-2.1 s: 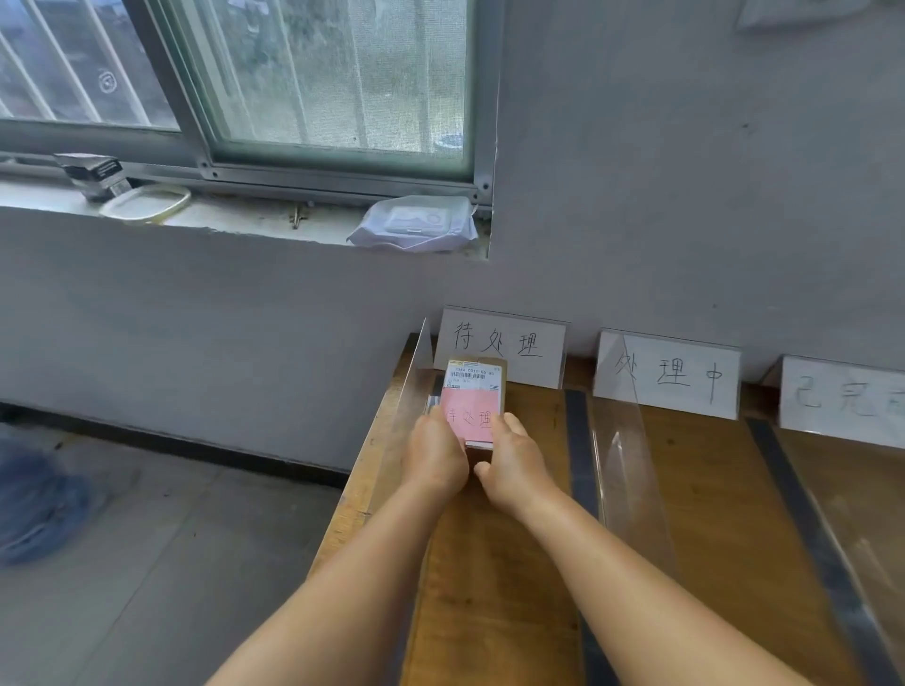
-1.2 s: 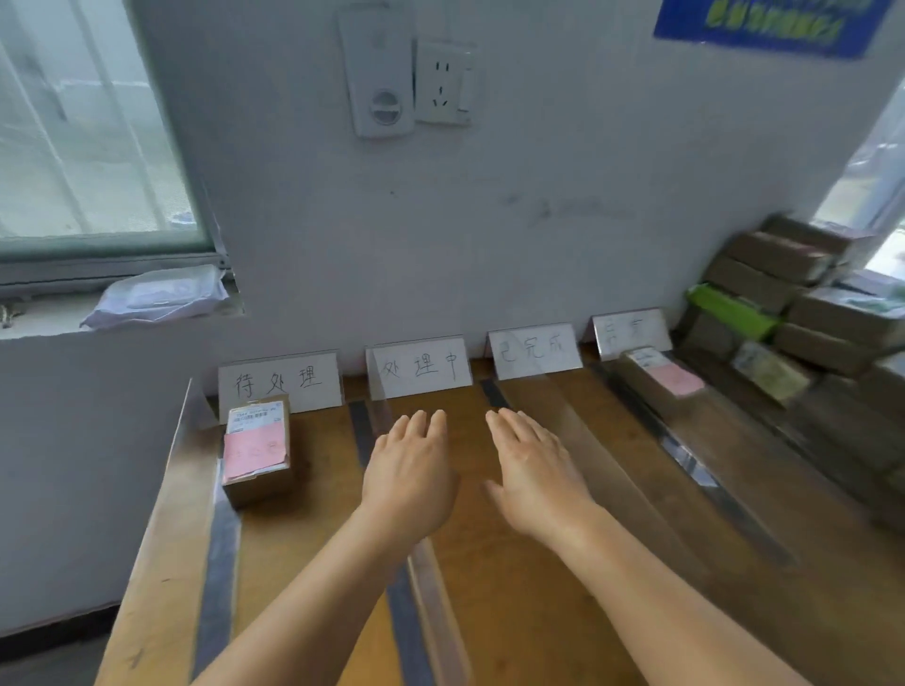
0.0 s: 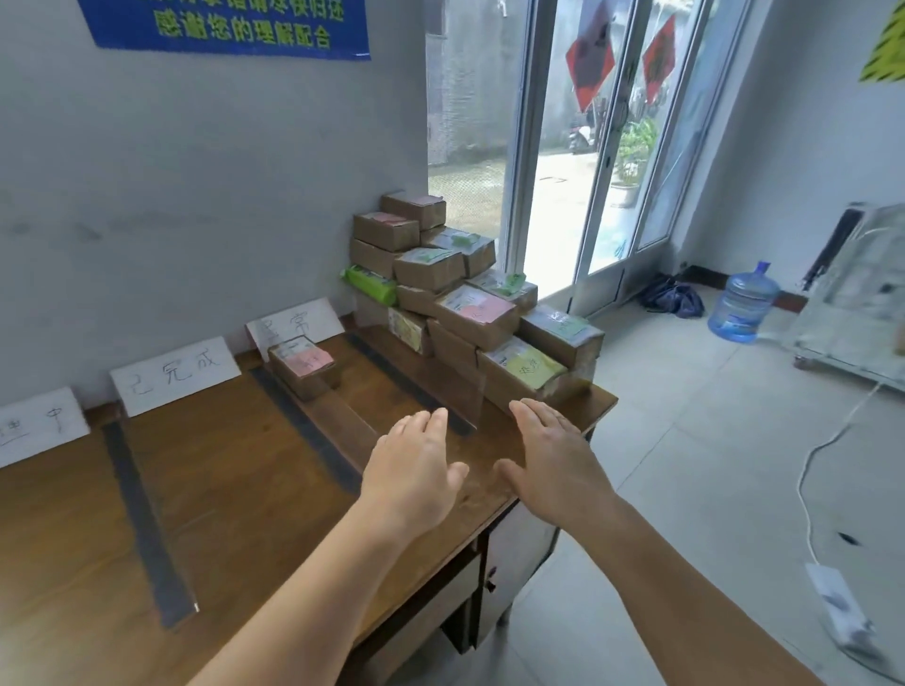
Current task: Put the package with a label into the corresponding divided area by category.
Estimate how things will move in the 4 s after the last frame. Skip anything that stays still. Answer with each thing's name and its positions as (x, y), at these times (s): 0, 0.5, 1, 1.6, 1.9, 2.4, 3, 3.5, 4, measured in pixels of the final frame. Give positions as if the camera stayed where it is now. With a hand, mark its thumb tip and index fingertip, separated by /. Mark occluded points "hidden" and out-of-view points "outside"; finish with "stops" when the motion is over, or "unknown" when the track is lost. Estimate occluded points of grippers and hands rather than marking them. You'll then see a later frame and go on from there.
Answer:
small cardboard box with pink 处理中 note: (477, 314) (477, 314) (477, 314) (481, 309) (493, 302) (504, 315) (507, 323) (473, 328) (321, 403)
cardboard box with green 已完成 note: (561, 335) (561, 335) (561, 335) (561, 335) (561, 335) (561, 335) (562, 322) (532, 305) (405, 357)
left hand: (470, 451)/(445, 392) (499, 353)/(471, 322) (491, 314)/(455, 310) (488, 309)/(475, 317) (497, 301)/(485, 310) (513, 318)/(494, 316) (516, 329)/(498, 323) (484, 340)/(456, 326) (325, 438)/(281, 418)
right hand: (490, 454)/(508, 389) (533, 359)/(546, 319) (504, 321)/(521, 289) (505, 316)/(508, 300) (519, 317)/(522, 298) (559, 326)/(576, 289) (563, 340)/(582, 308) (531, 339)/(543, 299) (401, 416)/(417, 349)

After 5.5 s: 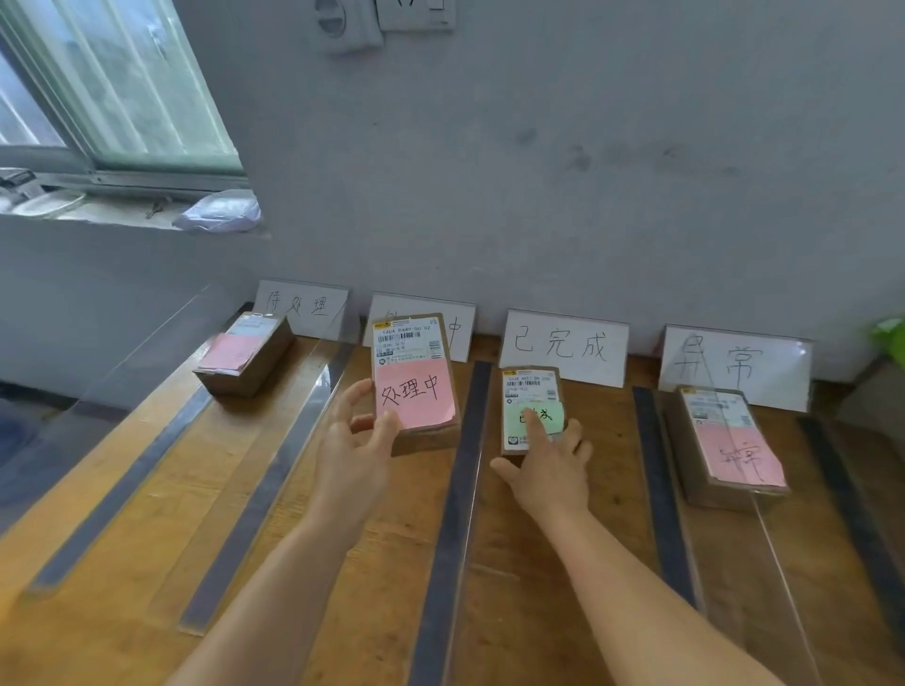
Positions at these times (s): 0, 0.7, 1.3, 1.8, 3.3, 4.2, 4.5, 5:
small cardboard box with pink 处理中 note: (414, 379) (398, 376) (388, 380) (377, 370) stops
left hand: (392, 406)/(375, 375) (365, 392)/(349, 368) (352, 392)/(352, 387) (376, 395)/(361, 371) outside outside outside outside
right hand: (497, 454)/(535, 404) (385, 408)/(403, 359) (376, 416)/(379, 376) (384, 415)/(397, 363) outside unknown

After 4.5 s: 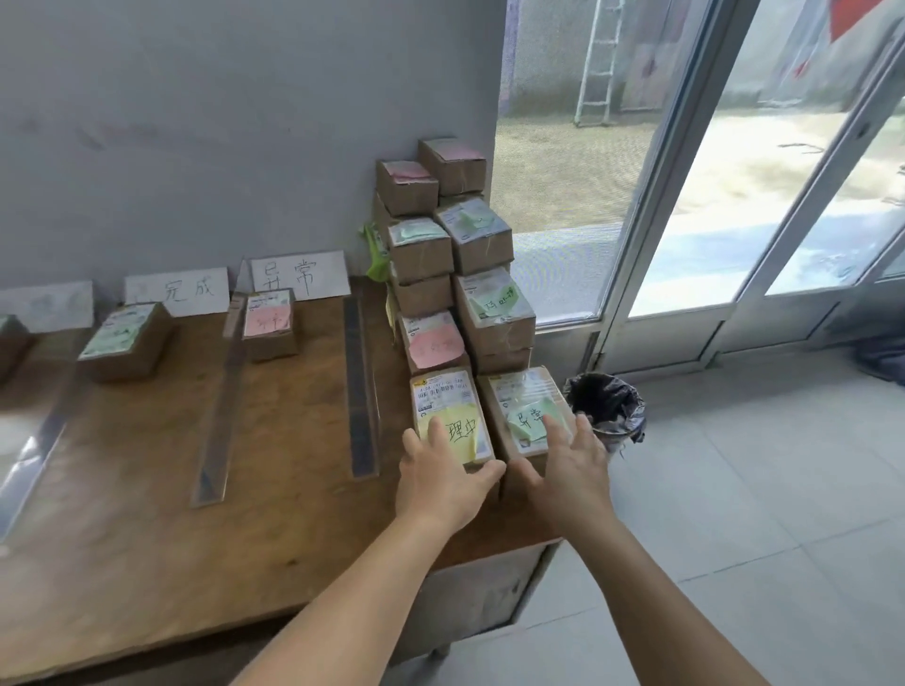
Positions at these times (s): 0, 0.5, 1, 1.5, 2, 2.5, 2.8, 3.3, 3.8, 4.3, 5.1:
cardboard box with yellow 处理中 note: (451, 421) (446, 421) (449, 417) (392, 395) (177, 392) (134, 312) (175, 266) (194, 258) (200, 263) (135, 267) outside
cardboard box with green 异常 note: (529, 416) (527, 414) (534, 417) (511, 387) (325, 382) (306, 330) (314, 297) (320, 292) (319, 298) stops
left hand: (501, 456)/(437, 411) (489, 449)/(426, 411) (492, 453)/(427, 401) (432, 460)/(371, 385) (192, 473)/(122, 385) (154, 364)/(85, 300) (198, 300)/(141, 249) (221, 282)/(172, 241) (224, 283)/(177, 246) (156, 290)/(100, 252) outside
right hand: (512, 451)/(550, 407) (500, 456)/(560, 410) (503, 457)/(571, 409) (458, 452)/(540, 394) (248, 460)/(343, 390) (253, 376)/(324, 324) (275, 325)/(332, 284) (289, 314)/(332, 282) (291, 309)/(331, 285) (129, 262)/(139, 235) outside

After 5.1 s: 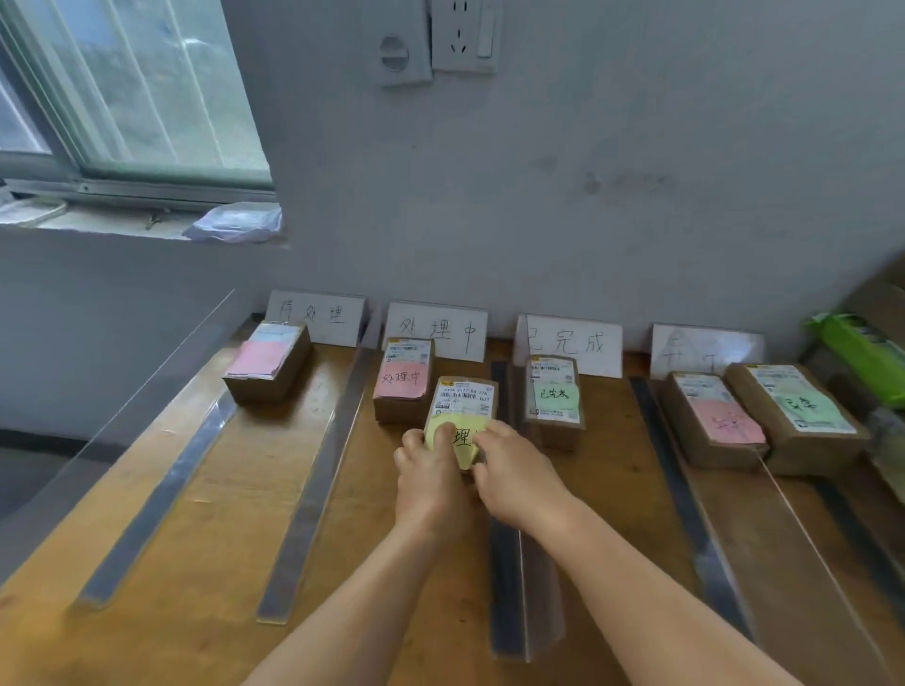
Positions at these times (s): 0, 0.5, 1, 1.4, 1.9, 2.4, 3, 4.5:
cardboard box with yellow 处理中 note: (461, 420) (460, 436) (466, 392) (460, 380) stops
left hand: (476, 476)/(444, 419) (450, 482)/(446, 430) (431, 428)/(420, 369) (429, 424)/(422, 372) (493, 425)/(481, 357) (711, 561)/(692, 452) outside outside
right hand: (472, 456)/(467, 432) (469, 477)/(464, 443) (468, 422)/(465, 381) (463, 413)/(462, 368) (503, 424)/(526, 359) (741, 587)/(794, 494) outside outside

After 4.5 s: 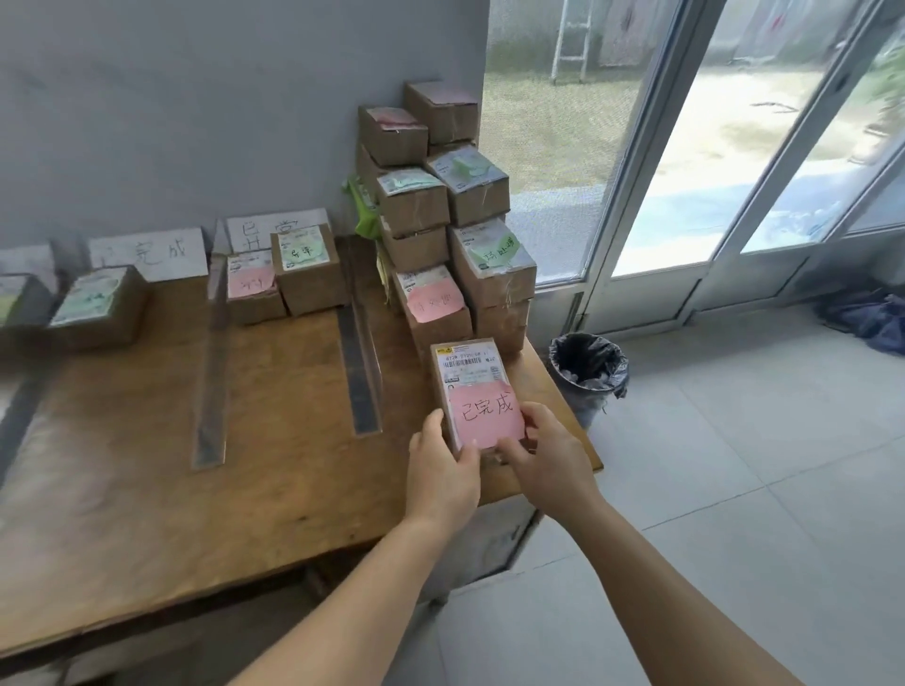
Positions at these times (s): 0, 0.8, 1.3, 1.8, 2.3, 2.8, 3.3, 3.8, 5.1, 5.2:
small cardboard box with pink 已完成 note: (477, 397) (400, 258) (319, 204) (319, 205) (328, 205) (328, 207) (320, 200) (245, 185) (147, 366) (151, 356)
cardboard box with green 处理中 note: (412, 198) (412, 198) (412, 198) (412, 198) (409, 199) (406, 196) (392, 180) (324, 170) (136, 247) (139, 242)
left hand: (472, 432)/(442, 402) (391, 297)/(358, 260) (307, 226)/(276, 198) (305, 222)/(280, 196) (314, 222)/(292, 196) (315, 225)/(291, 198) (308, 216)/(282, 192) (239, 213)/(197, 181) (147, 390)/(149, 359) (150, 381)/(150, 350)
right hand: (497, 433)/(508, 407) (434, 288)/(452, 253) (373, 212)/(427, 164) (378, 214)/(437, 163) (379, 204)/(439, 162) (373, 200)/(433, 168) (369, 192)/(426, 167) (301, 194)/(361, 156) (112, 275)/(174, 233) (119, 269)/(175, 229)

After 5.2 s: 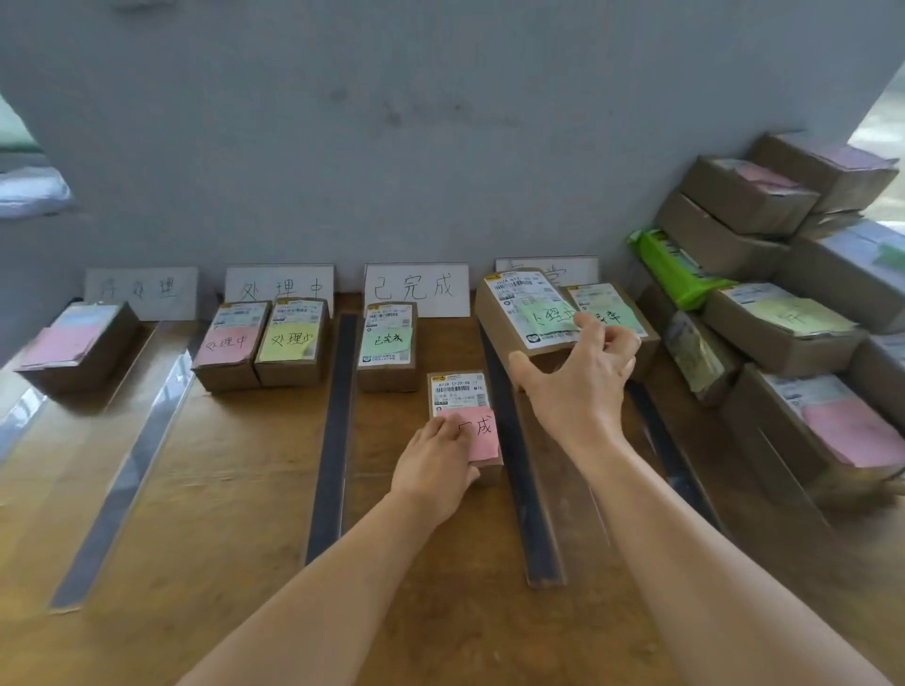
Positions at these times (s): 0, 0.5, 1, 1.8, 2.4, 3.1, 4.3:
small cardboard box with pink 已完成 note: (464, 421) (450, 344) stops
cardboard box with green 处理中 note: (529, 315) (527, 274) (472, 249) (174, 412) (172, 421) (137, 443) hidden
left hand: (477, 457)/(467, 416) (453, 376)/(458, 349) (466, 270)/(471, 252) (181, 448)/(188, 434) (171, 476)/(183, 434) (258, 472)/(262, 393) outside/(891, 430)
right hand: (517, 348)/(578, 308) (512, 310)/(567, 271) (459, 296)/(522, 255) (193, 460)/(224, 419) (202, 458)/(217, 429) (277, 473)/(315, 389) outside

